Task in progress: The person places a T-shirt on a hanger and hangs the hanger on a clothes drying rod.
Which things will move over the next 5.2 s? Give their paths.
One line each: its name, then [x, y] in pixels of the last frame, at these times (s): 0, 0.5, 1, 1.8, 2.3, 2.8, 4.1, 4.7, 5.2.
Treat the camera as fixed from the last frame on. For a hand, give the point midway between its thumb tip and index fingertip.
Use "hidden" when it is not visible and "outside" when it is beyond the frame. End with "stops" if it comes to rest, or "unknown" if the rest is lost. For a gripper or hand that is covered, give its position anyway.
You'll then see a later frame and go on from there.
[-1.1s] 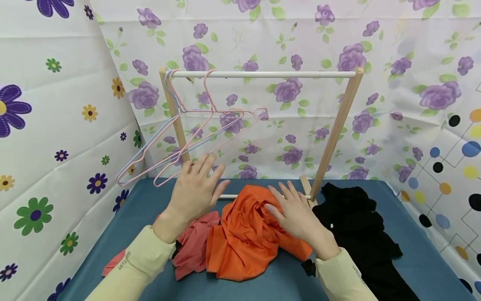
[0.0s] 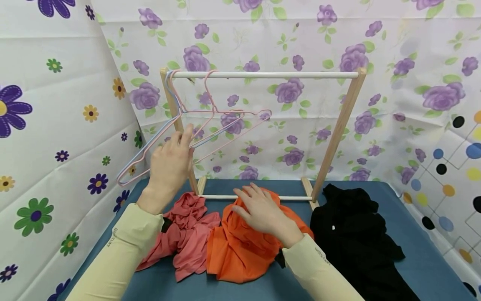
pink wire hanger: [215, 114] [214, 113] [213, 111] [194, 110] [180, 117] [173, 134] [169, 137] [173, 147] [175, 151]
coral pink T-shirt: [184, 234] [184, 234] [184, 234] [184, 234] [184, 234] [184, 234] [180, 229] [181, 224] [181, 218]
left hand: [192, 138] [187, 153] [186, 153] [170, 158] [160, 174] [154, 187] [149, 187] [146, 191] [140, 193]
right hand: [231, 197] [224, 201] [218, 205] [210, 201] [210, 192] [204, 195] [204, 197] [218, 185] [233, 179]

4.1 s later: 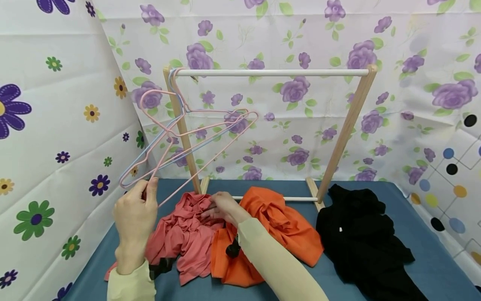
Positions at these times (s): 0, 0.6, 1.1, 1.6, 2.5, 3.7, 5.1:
pink wire hanger: [173, 137] [177, 148] [179, 152] [178, 157] [185, 162] [202, 169] [201, 168]
coral pink T-shirt: [186, 234] [189, 231] [193, 227] [198, 223] [214, 217] stops
left hand: [152, 189] [149, 193] [143, 195] [140, 199] [151, 198] [163, 200] [164, 196]
right hand: [207, 198] [221, 186] [237, 180] [254, 176] [280, 170] [272, 175] [270, 182]

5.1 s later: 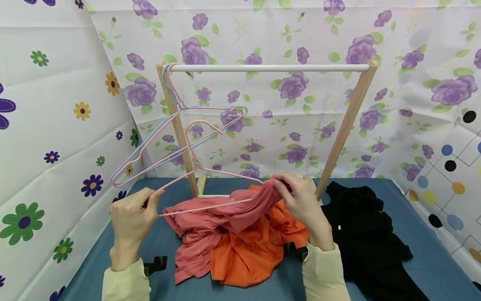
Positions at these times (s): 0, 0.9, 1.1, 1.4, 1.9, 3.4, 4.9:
pink wire hanger: [198, 167] [200, 166] [200, 166] [200, 165] [201, 165] [215, 168] [236, 178]
coral pink T-shirt: [213, 221] [211, 221] [211, 221] [213, 222] [214, 222] [224, 221] [235, 222]
left hand: [159, 196] [160, 195] [161, 195] [161, 195] [163, 195] [177, 197] [193, 201]
right hand: [269, 181] [260, 182] [259, 182] [258, 180] [257, 178] [251, 178] [243, 181]

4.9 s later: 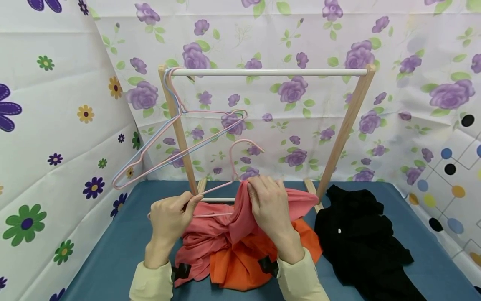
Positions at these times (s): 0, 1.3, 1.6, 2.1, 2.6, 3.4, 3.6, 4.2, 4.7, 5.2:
pink wire hanger: [236, 180] [254, 183] [264, 182] [269, 182] [269, 183] [274, 181] [277, 180] [285, 178] stops
left hand: [193, 203] [203, 194] [166, 187] [153, 183] [214, 189] [225, 212] [217, 209] [199, 201] [183, 199] [179, 197]
right hand: [243, 183] [249, 190] [257, 187] [261, 188] [259, 188] [265, 187] [269, 186] [274, 182] [272, 183] [271, 185]

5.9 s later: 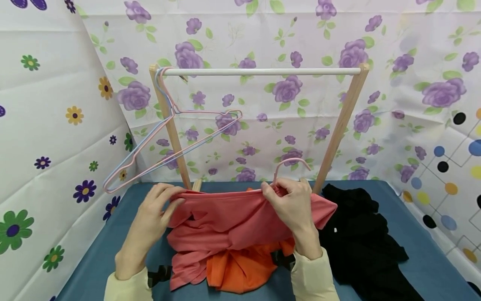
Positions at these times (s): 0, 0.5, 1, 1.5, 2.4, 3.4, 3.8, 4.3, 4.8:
pink wire hanger: [274, 184] [274, 182] [265, 182] [258, 183] [248, 184] [233, 184] [226, 180] [218, 174] [212, 170]
coral pink T-shirt: [236, 222] [237, 221] [237, 223] [237, 223] [233, 226] [227, 225] [226, 223] stops
left hand: [183, 195] [190, 198] [196, 205] [201, 206] [206, 208] [201, 203] [196, 201] [188, 197] [180, 195]
right hand: [266, 190] [264, 188] [254, 188] [250, 190] [240, 192] [243, 189] [251, 188] [257, 185] [264, 185]

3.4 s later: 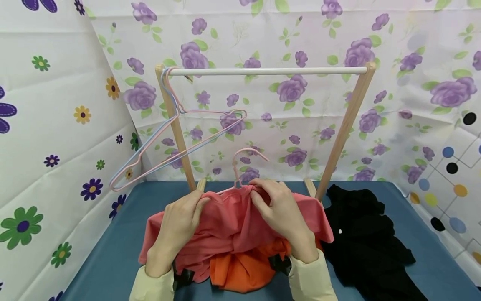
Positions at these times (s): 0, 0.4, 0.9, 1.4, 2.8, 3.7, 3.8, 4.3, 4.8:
pink wire hanger: [238, 184] [230, 179] [223, 174] [216, 170] [225, 163] [225, 164] [224, 163] [218, 160] [210, 155]
coral pink T-shirt: [231, 224] [230, 222] [229, 221] [227, 221] [228, 218] [227, 218] stops
left hand: [205, 202] [200, 200] [192, 196] [184, 193] [175, 195] [174, 196] [174, 196] [170, 194] [164, 192]
right hand: [247, 188] [255, 187] [261, 185] [268, 185] [277, 182] [279, 183] [280, 182] [294, 179] [327, 160]

